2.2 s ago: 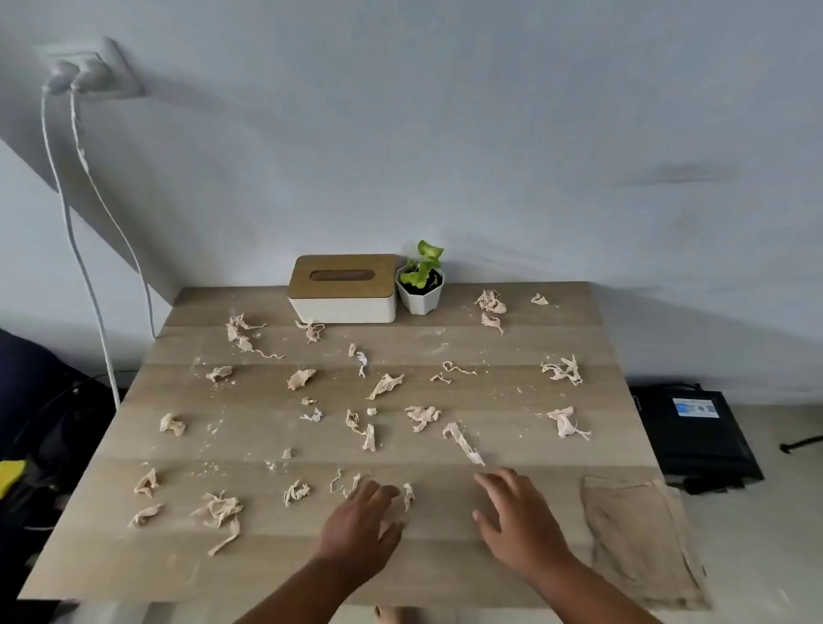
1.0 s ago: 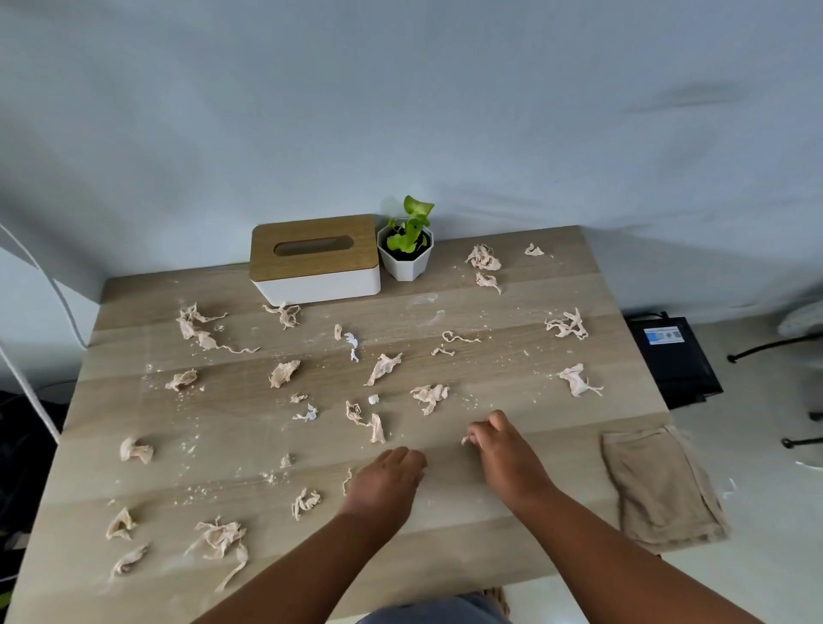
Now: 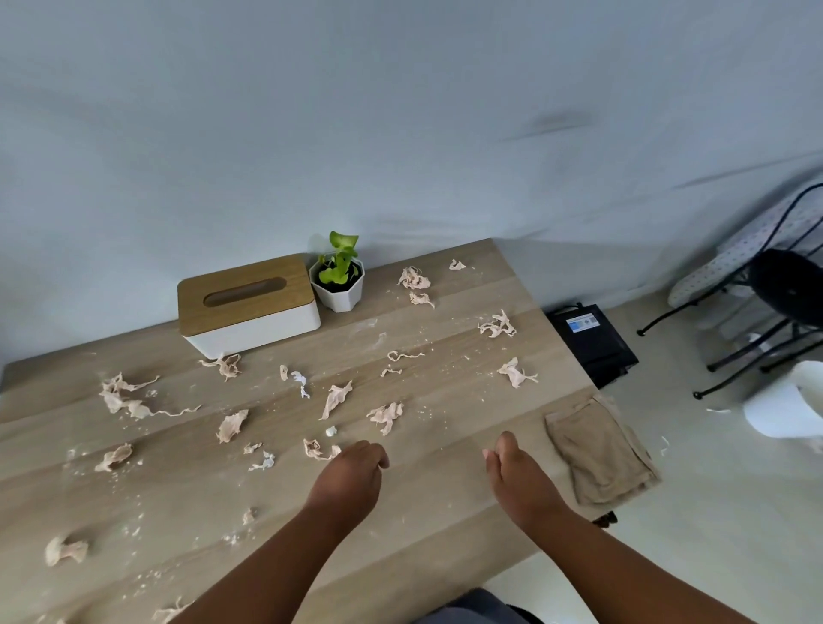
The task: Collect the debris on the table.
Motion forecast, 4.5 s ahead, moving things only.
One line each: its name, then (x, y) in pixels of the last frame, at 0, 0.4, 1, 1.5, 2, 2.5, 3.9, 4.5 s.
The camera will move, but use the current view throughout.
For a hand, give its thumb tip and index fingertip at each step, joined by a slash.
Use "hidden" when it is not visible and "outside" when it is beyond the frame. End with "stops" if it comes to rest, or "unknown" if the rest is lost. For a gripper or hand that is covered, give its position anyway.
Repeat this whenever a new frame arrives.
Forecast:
left hand: (369, 465)/(382, 461) (366, 455)/(380, 450) (379, 431)/(382, 426) (403, 418)/(368, 400) (391, 412)/(378, 414) (383, 418)/(385, 420) (391, 412)/(403, 406) (401, 384)/(390, 364)
right hand: (487, 451)/(498, 461) (498, 442)/(497, 448) (496, 411)/(514, 430) (512, 381)/(522, 373) (511, 385)/(517, 378) (515, 389)/(517, 386) (519, 371)/(505, 369) (500, 339)/(514, 328)

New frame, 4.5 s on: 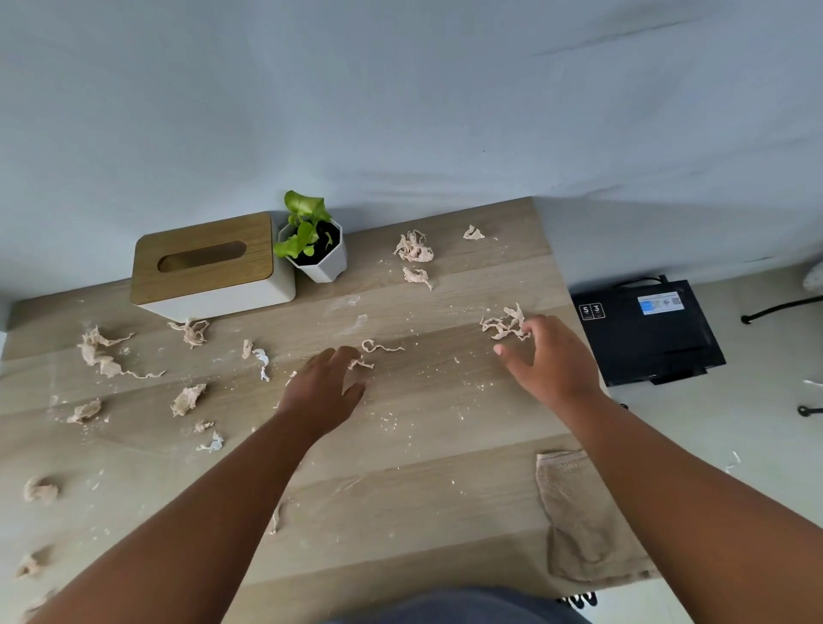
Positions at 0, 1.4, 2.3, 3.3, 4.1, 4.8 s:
curly beige string: (377, 346) (363, 360) (360, 363) hidden hidden hidden
left hand: (364, 385)/(357, 358) (351, 362)/(353, 374) (344, 370)/(357, 371) (368, 319)/(385, 318) (436, 271)/(403, 230) (411, 275)/(400, 271)
right hand: (498, 348)/(524, 332) (501, 327)/(508, 334) (487, 345)/(488, 348) (487, 300)/(481, 295) (463, 240)/(479, 222) (473, 234)/(479, 240)

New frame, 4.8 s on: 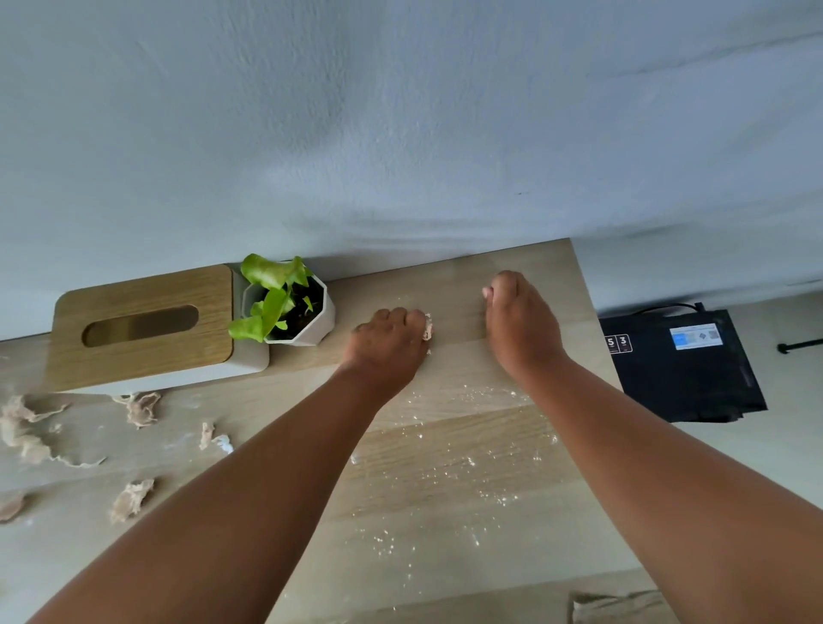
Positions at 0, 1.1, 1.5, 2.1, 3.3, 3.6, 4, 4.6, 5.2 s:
elongated beige scrap: (257, 494) (257, 494) (257, 494) (257, 494) (246, 527) hidden hidden hidden hidden
twisted beige scrap: hidden hidden (232, 581) (232, 581) (210, 565) (206, 560) (217, 546) (210, 592) hidden
left hand: (414, 340)/(401, 336) (289, 490)/(289, 523) (160, 585)/(186, 579) (137, 583)/(150, 584) outside outside outside (135, 612)/(130, 582) (158, 580)/(148, 552)
right hand: (496, 291)/(503, 298) (440, 462)/(437, 466) (401, 502)/(382, 522) (269, 576)/(295, 509) (203, 605)/(234, 530) (222, 565)/(226, 561) (232, 568)/(233, 574) (220, 582)/(203, 603) outside

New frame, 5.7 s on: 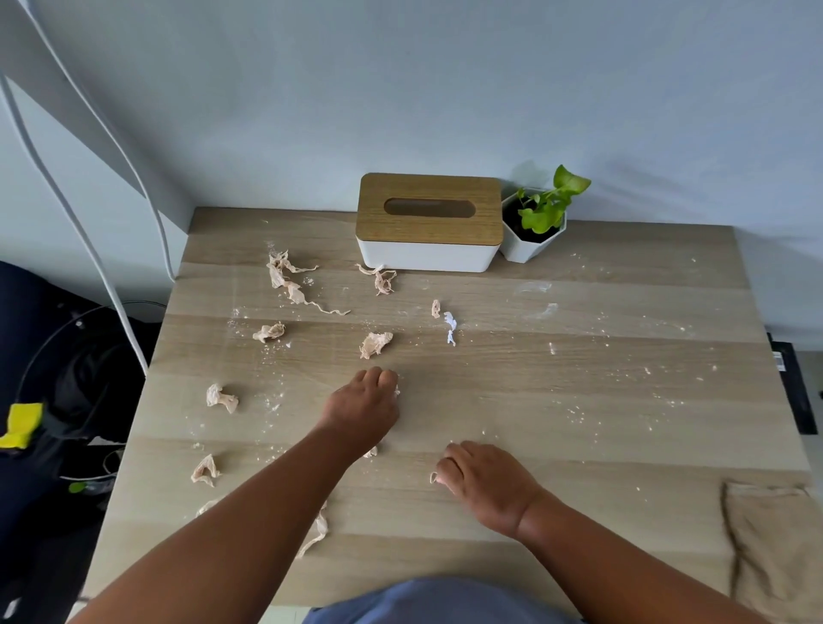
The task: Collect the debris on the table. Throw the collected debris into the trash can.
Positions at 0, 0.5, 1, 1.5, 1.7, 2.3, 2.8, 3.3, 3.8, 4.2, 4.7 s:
thin beige strings: (435, 477) (471, 426) (478, 423) (475, 419) (478, 418) (564, 440) hidden hidden hidden hidden hidden
left hand: (379, 410)/(377, 400) (395, 398)/(393, 394) (421, 393)/(411, 399) (407, 397)/(408, 392) (417, 389)/(419, 385) (480, 396)/(484, 408) (632, 502)/(637, 517) outside outside outside outside
right hand: (449, 485)/(449, 478) (485, 429)/(477, 426) (482, 428)/(508, 435) (476, 427)/(479, 417) (488, 436)/(485, 426) (571, 424)/(567, 432) (747, 527)/(722, 543) outside outside outside outside

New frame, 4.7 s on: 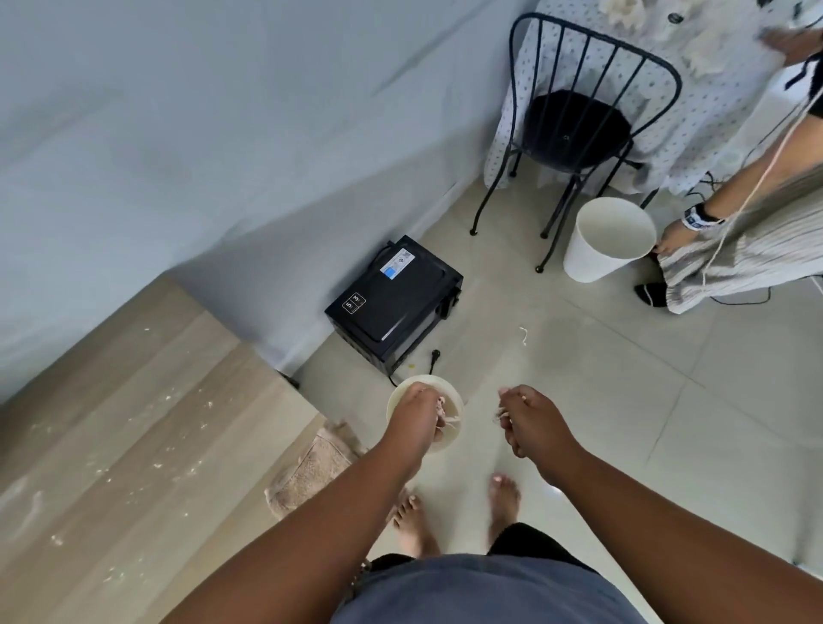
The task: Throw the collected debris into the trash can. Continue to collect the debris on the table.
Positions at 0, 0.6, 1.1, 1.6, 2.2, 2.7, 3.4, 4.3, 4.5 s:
left hand: (433, 403)/(444, 401) (447, 427)/(448, 427) (435, 415)/(437, 412) (424, 420)/(422, 415) (423, 419)/(411, 420) (423, 421)/(414, 423) (439, 396)/(433, 389) (260, 590)/(253, 583) outside
right hand: (502, 391)/(501, 410) (486, 392)/(491, 408) (465, 388)/(468, 394) (453, 405)/(450, 404) (445, 411)/(440, 403) (446, 403)/(444, 397) (466, 375)/(459, 370) (310, 492)/(302, 490) (244, 572)/(234, 571)

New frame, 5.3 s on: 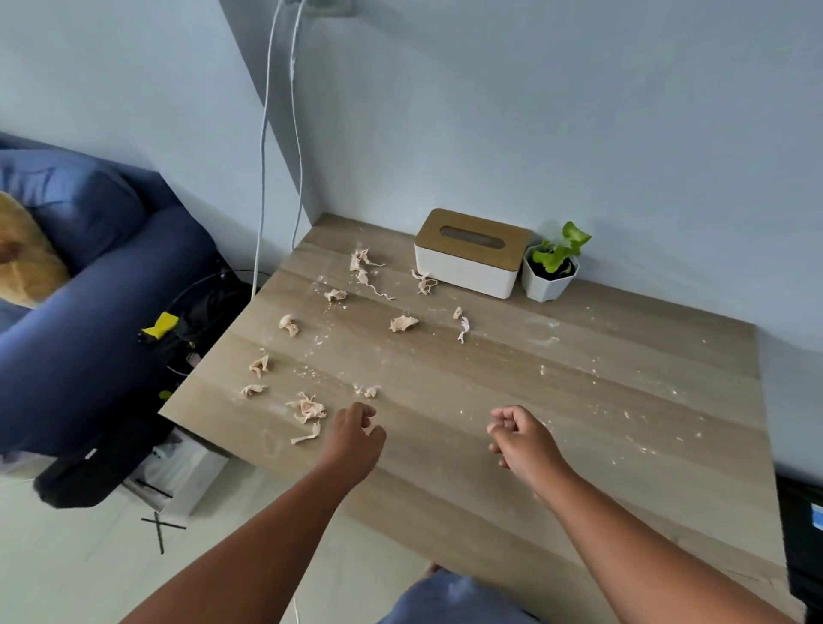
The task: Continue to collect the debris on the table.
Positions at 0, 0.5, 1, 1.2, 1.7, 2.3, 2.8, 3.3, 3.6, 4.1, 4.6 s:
small pale scrap: (369, 391) (380, 398) (380, 375) hidden hidden hidden hidden hidden hidden hidden hidden
stringy beige scrap: (424, 283) (424, 283) (424, 283) (424, 283) (424, 283) (424, 283) (424, 283) (425, 283) (429, 286) (420, 302) (402, 326)
left hand: (379, 428)/(374, 416) (376, 396)/(377, 395) (372, 372)/(381, 371) (375, 349)/(385, 345) (385, 308)/(394, 308) (410, 318)/(406, 313) (408, 287)/(408, 290) (427, 283)/(416, 277) (423, 277)/(419, 280) (411, 295)/(410, 291) (396, 324)/(390, 324)
right hand: (494, 426)/(492, 418) (460, 353)/(470, 331) (462, 332)/(462, 336) (464, 338)/(465, 340) (484, 330)/(476, 335) (446, 312)/(463, 310) (458, 312)/(459, 313) (460, 308)/(451, 304) (460, 311)/(449, 304) (471, 327)/(458, 316) (462, 343)/(453, 343)

